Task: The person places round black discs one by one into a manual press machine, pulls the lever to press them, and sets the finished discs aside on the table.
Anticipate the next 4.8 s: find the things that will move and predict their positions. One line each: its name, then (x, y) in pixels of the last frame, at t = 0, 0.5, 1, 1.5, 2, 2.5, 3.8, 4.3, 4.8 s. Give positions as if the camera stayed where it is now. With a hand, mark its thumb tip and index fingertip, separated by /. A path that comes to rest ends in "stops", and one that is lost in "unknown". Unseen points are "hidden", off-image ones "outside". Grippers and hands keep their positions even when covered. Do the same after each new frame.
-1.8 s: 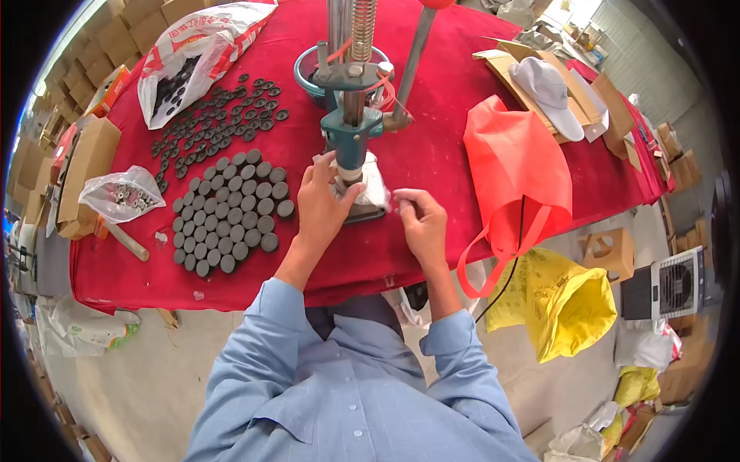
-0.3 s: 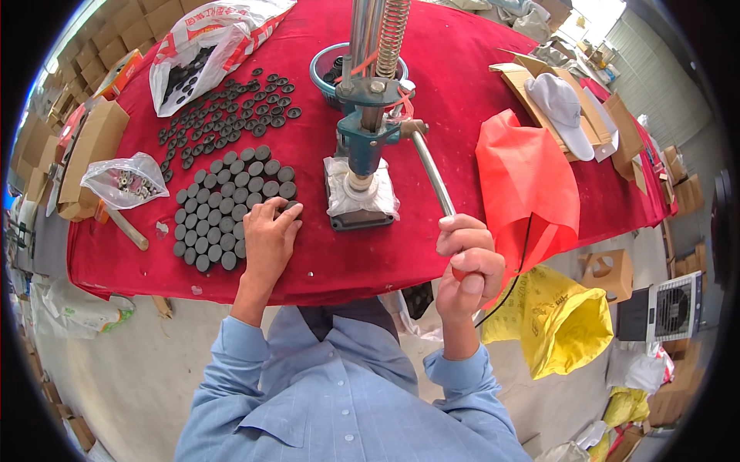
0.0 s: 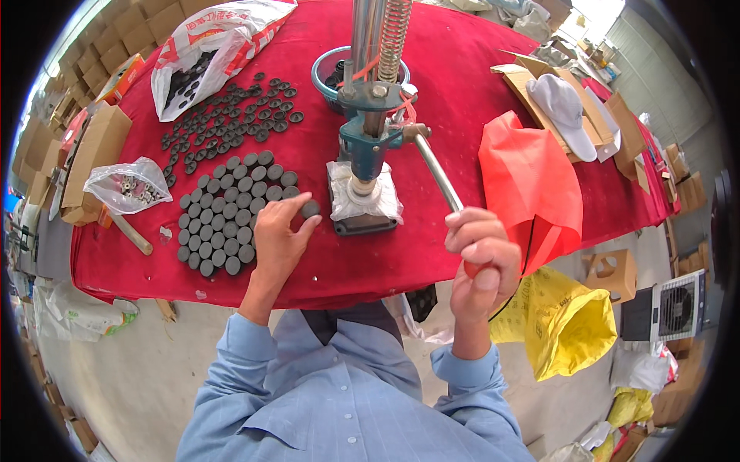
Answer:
metal press lever with red knob: (446, 188) (461, 149) (446, 197) (454, 136) (457, 156) (444, 193) (445, 190) (456, 151) (458, 154)
round black disc: hidden (389, 172) (424, 179) stops
round black disc: (310, 209) (359, 190) hidden hidden hidden (423, 199) stops
round black disc: (290, 193) (290, 193) (297, 195) (341, 189) (357, 193) hidden (407, 180) stops
round black disc: (289, 179) (289, 179) (289, 179) (289, 179) (289, 179) (292, 183) hidden hidden (389, 174)
round black disc: (276, 249) (276, 249) (276, 249) (276, 249) (276, 249) hidden (275, 245) (330, 219) (360, 193)
left hand: (315, 219)/(308, 196) (368, 199)/(350, 164) (300, 208)/(298, 191) (348, 202)/(339, 181) (366, 200)/(353, 165) (295, 192)/(293, 169) (286, 263)/(287, 245) (333, 228)/(321, 198) (374, 196)/(349, 161)
right hand: (487, 269)/(470, 249) (531, 159)/(496, 146) (479, 286)/(462, 262) (530, 122)/(491, 113) (537, 194)/(497, 166) (480, 291)/(462, 258) (486, 286)/(464, 250) (542, 184)/(490, 156) (544, 193)/(490, 167)

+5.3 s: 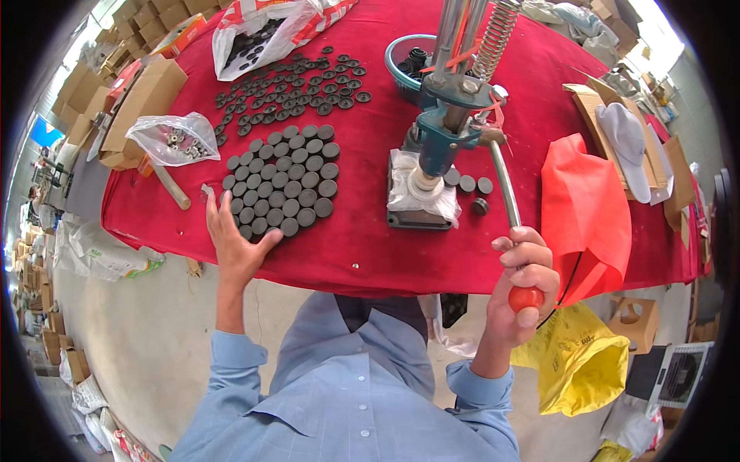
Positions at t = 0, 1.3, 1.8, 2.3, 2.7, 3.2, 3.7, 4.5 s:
metal press lever with red knob: (510, 202) (510, 204) (512, 208) (546, 161) (553, 160) (556, 162) (548, 158) (552, 163)
round black disc: hidden (369, 198) (394, 192) (402, 189) (408, 202) (412, 213) (400, 194) (413, 185)
left hand: (277, 228)/(227, 193) (320, 240)/(320, 230) (395, 185)/(401, 181) (403, 180)/(403, 175) (411, 196)/(405, 168) (415, 221)/(421, 207) (411, 206)/(390, 175) (431, 189)/(407, 148)
right hand: (531, 326)/(516, 276) (529, 325)/(510, 278) (531, 322)/(510, 275) (608, 178)/(562, 161) (605, 159)/(567, 149) (624, 180)/(561, 146) (626, 175)/(562, 147) (614, 173)/(563, 152)

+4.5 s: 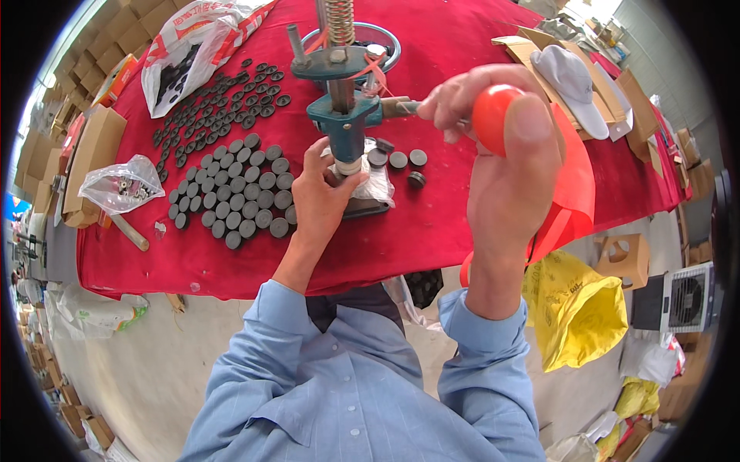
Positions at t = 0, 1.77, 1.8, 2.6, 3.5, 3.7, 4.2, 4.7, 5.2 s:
metal press lever with red knob: (434, 111) (437, 110) (438, 119) (428, 103) (425, 170) (423, 156) (424, 95) (424, 165) (426, 169)
round black disc: (384, 147) (380, 130) stops
round black disc: (293, 215) (346, 172) (345, 173) hidden hidden hidden hidden hidden hidden
round black disc: (279, 228) (279, 228) (279, 228) hidden (278, 232) (276, 234) (337, 176) hidden hidden
round black disc: hidden hidden hidden hidden hidden hidden (389, 184) (407, 242) (407, 242)
left hand: (362, 174)/(327, 139) (355, 179)/(331, 147) (352, 181)/(330, 150) (337, 190)/(310, 156) (290, 238)/(285, 222) (292, 245)/(288, 228) (342, 187)/(324, 160) (310, 209)/(300, 195) (304, 227)/(299, 209)
right hand: (514, 98)/(453, 95) (522, 105)/(450, 105) (521, 129)/(453, 119) (537, 88)/(455, 99) (484, 298)/(441, 240) (498, 275)/(446, 217) (534, 65)/(450, 82) (488, 298)/(437, 232) (479, 287)/(438, 234)

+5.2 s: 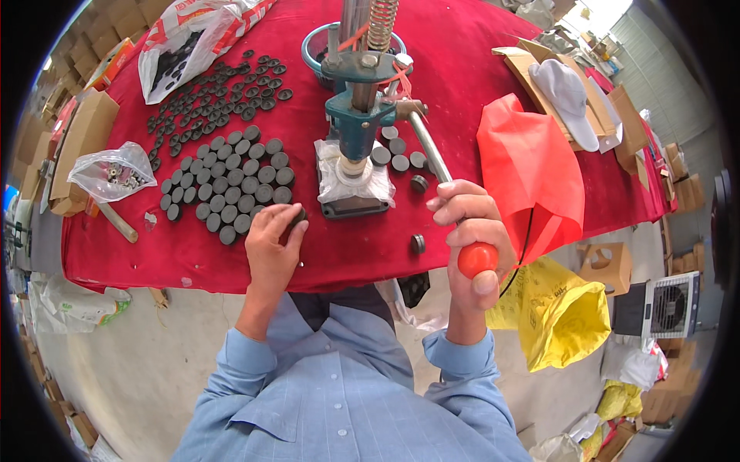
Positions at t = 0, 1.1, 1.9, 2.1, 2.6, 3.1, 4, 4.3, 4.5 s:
metal press lever with red knob: (443, 173) (451, 158) (456, 132) (456, 116) (438, 175) (453, 145) (438, 179) (434, 177) (439, 172)
round black disc: (297, 215) (347, 178) hidden hidden hidden hidden hidden hidden hidden
round black disc: (282, 195) (282, 195) (319, 192) (349, 175) hidden hidden hidden hidden hidden
round black disc: (284, 176) (284, 176) (284, 176) (284, 176) (292, 179) (300, 183) (330, 184) (350, 177) (349, 175)
left hand: (304, 224)/(299, 205) (354, 184)/(332, 152) (330, 201)/(311, 166) (360, 182)/(337, 143) (308, 185)/(299, 164) (309, 194)/(298, 165) (341, 190)/(321, 152) (360, 182)/(345, 142) (362, 180)/(343, 142)
right hand: (491, 286)/(449, 236) (534, 258)/(469, 205) (564, 175)/(484, 148) (565, 108)/(479, 108) (497, 297)/(449, 238) (547, 222)/(475, 179) (492, 296)/(446, 245) (481, 297)/(439, 247) (494, 287)/(448, 235)

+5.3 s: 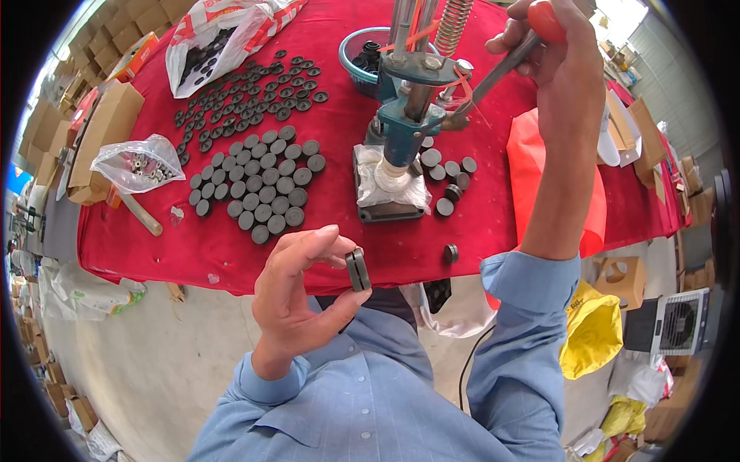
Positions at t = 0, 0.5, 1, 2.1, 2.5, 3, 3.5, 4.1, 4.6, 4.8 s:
metal press lever with red knob: (505, 67) (448, 71) (448, 71) (448, 71) (448, 71) (448, 71) (448, 71) (478, 70) (477, 192) (473, 187)
round black disc: (358, 269) (339, 249) (392, 296) (473, 238) hidden hidden hidden hidden hidden hidden
round black disc: (451, 253) (451, 253) (451, 253) (455, 255) (458, 246) (462, 234) (466, 221) stops
round black disc: (316, 163) (316, 163) (316, 163) (316, 163) (316, 163) (316, 163) (328, 168) (386, 178) hidden hidden
left hand: (363, 287)/(332, 226) (353, 277)/(332, 227) (389, 311)/(373, 280) (448, 268)/(456, 240) (440, 243)/(441, 216) (344, 199)/(341, 187) (334, 180)/(329, 165) (390, 188)/(378, 153) (327, 164)/(322, 141) (316, 164)/(313, 145)
right hand: outside/(517, 10) (507, 159)/(522, 117) (389, 306)/(392, 276) (475, 244)/(479, 226) (426, 182)/(424, 156) (455, 188)/(450, 175) (513, 96)/(516, 76) outside (493, 282)/(501, 273) (490, 274)/(499, 266)

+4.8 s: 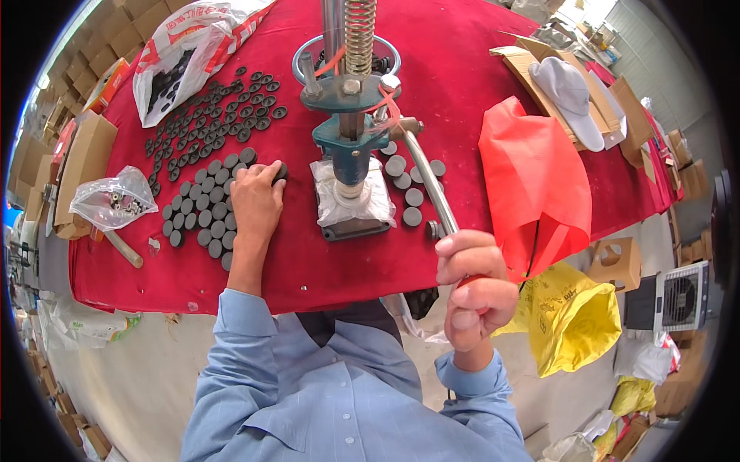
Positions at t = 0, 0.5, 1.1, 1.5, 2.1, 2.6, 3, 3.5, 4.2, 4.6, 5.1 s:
metal press lever with red knob: (437, 196) (449, 91) (439, 194) (442, 195) (447, 196) (434, 197) (454, 175) (461, 130) (441, 198) (452, 179) (436, 102)
round black disc: (279, 171) (339, 191) hidden hidden hidden hidden hidden hidden hidden hidden hidden
round black disc: hidden hidden hidden hidden (281, 189) (276, 189) (329, 200) (346, 194) hidden hidden hidden
left hand: (281, 181)/(276, 162) (345, 203)/(325, 167) (307, 205)/(290, 182) (232, 240)/(188, 219) (287, 221)/(239, 203) (286, 193)/(278, 178) (338, 209)/(317, 168) (366, 195)/(337, 157) (287, 214)/(291, 199) (278, 220)/(292, 202) (294, 204)/(281, 173)
right hand: (451, 300)/(460, 291) (520, 16)/(481, 16) (460, 309)/(466, 286) (448, 315)/(465, 289) (454, 319)/(471, 289) (437, 311)/(463, 293) (461, 249)/(500, 223) (507, 131)/(516, 101) (435, 291)/(470, 283) (448, 248)/(493, 229) (493, 66)/(508, 48)

